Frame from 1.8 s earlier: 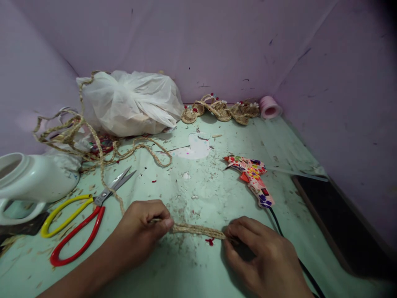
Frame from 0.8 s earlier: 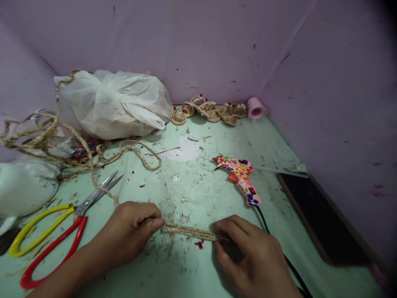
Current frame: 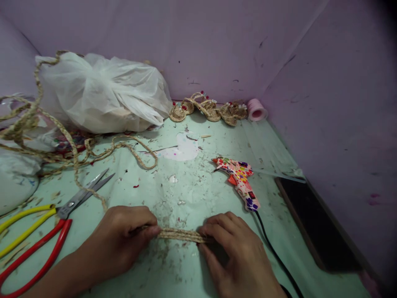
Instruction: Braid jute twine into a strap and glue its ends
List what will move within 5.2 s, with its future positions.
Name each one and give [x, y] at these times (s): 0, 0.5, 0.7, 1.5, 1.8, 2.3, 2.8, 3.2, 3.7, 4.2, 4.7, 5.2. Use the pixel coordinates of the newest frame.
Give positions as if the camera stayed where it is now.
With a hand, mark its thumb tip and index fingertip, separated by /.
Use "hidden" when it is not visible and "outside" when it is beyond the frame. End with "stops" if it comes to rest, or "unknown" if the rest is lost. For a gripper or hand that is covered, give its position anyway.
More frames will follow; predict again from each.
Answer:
braided jute twine strap: [184, 236] [183, 235] [179, 236] [174, 235] [173, 234] [190, 237] [190, 238] [191, 238] [192, 248] outside outside outside
left hand: [159, 227]/[150, 242] [159, 226]/[150, 243] [160, 226]/[152, 241] [151, 229]/[148, 243] [150, 234]/[153, 242] [161, 236]/[170, 241] [162, 235]/[169, 239] [162, 237]/[167, 239] [163, 238]/[168, 238] [137, 244]/[148, 238] [141, 272]/[146, 255] outside
right hand: [207, 243]/[198, 237] [206, 247]/[196, 232] [191, 248]/[185, 234] [188, 240]/[178, 236] [187, 241]/[178, 237] [210, 248]/[205, 226] [215, 242]/[211, 243] [223, 241]/[219, 235] [254, 246]/[254, 274] [262, 211]/[265, 237] [177, 255]/[180, 261] outside

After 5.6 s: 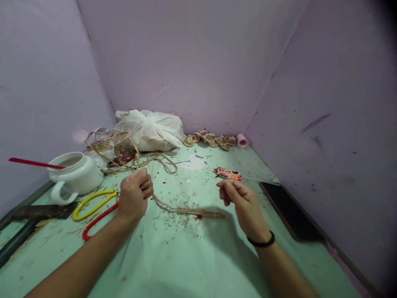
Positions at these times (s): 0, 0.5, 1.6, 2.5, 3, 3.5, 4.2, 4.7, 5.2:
braided jute twine strap: [198, 213] [199, 210] [208, 211] [204, 209] [199, 207] [204, 185] [198, 204] stops
left hand: [150, 168]/[140, 184] [190, 210]/[197, 214] [198, 209]/[199, 215] [198, 209]/[200, 216] [189, 209]/[193, 211] [181, 189]/[187, 181] [191, 201]/[197, 204] [190, 203]/[195, 210] [189, 205]/[197, 199]
right hand: [221, 186]/[215, 191] [203, 213]/[202, 212] [217, 215]/[215, 211] [208, 212]/[205, 212] [208, 207]/[205, 209] [221, 193]/[216, 191] [203, 211]/[199, 200] [205, 209]/[198, 203] [206, 208]/[199, 206]

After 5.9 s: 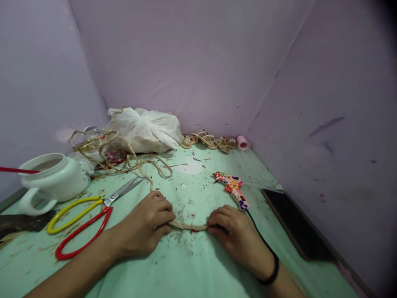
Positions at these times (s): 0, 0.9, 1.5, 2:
braided jute twine strap: [189, 227] [203, 231] [204, 226] [208, 222]
left hand: [173, 225]/[180, 223] [185, 224]/[188, 235] [189, 218]/[191, 219] [204, 224]/[201, 237]
right hand: [209, 227]/[206, 228] [219, 237]/[217, 229] [219, 224]/[219, 231] [221, 218]/[210, 221]

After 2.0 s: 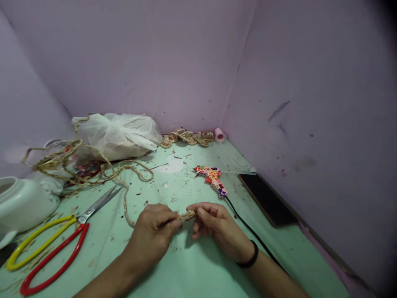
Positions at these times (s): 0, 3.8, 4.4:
braided jute twine strap: [186, 216] [172, 200] [178, 193]
red and yellow handled scissors: [82, 219] hidden [29, 256]
right hand: [195, 210]/[189, 215] [186, 181]/[184, 179] [199, 179]/[199, 177]

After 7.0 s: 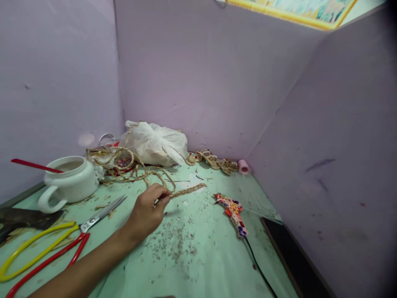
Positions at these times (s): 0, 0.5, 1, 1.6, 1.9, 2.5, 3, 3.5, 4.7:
braided jute twine strap: [187, 191] [194, 248] [196, 245] [202, 245] [205, 245] [205, 248] [206, 247] [195, 233] [213, 265]
left hand: [168, 197]/[171, 201] [186, 241]/[189, 247] [188, 240]/[187, 250] [187, 239]/[190, 247] [189, 238]/[190, 246] [188, 238]/[190, 246] [189, 237]/[189, 245] [181, 214]/[187, 216] [186, 225]/[191, 216]

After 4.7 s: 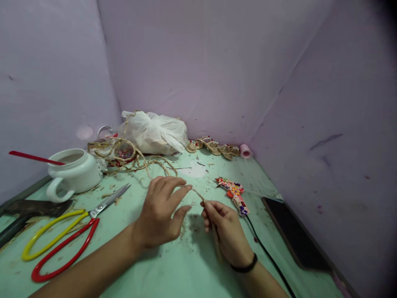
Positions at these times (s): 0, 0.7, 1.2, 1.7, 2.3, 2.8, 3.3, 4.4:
braided jute twine strap: [215, 238] [204, 250] [193, 230] [195, 240] [192, 253] [186, 248] [184, 244] [182, 240]
colorful patterned hot glue gun: [234, 191] [234, 191] [233, 189] [219, 188] [213, 186] [217, 184] [225, 213] [233, 196]
left hand: [187, 206]/[192, 198] [195, 214]/[193, 221] [183, 199]/[182, 205] [187, 207]/[185, 212] [196, 222]/[196, 223] [189, 218]/[188, 220] [184, 214]/[184, 215] [184, 213]/[183, 214]
right hand: [201, 203]/[199, 210] [191, 216]/[189, 212] [232, 197]/[240, 205] [206, 208]/[205, 206] [189, 208]/[193, 209] [205, 201]/[203, 200] [223, 228]/[227, 238] [223, 209]/[217, 202]

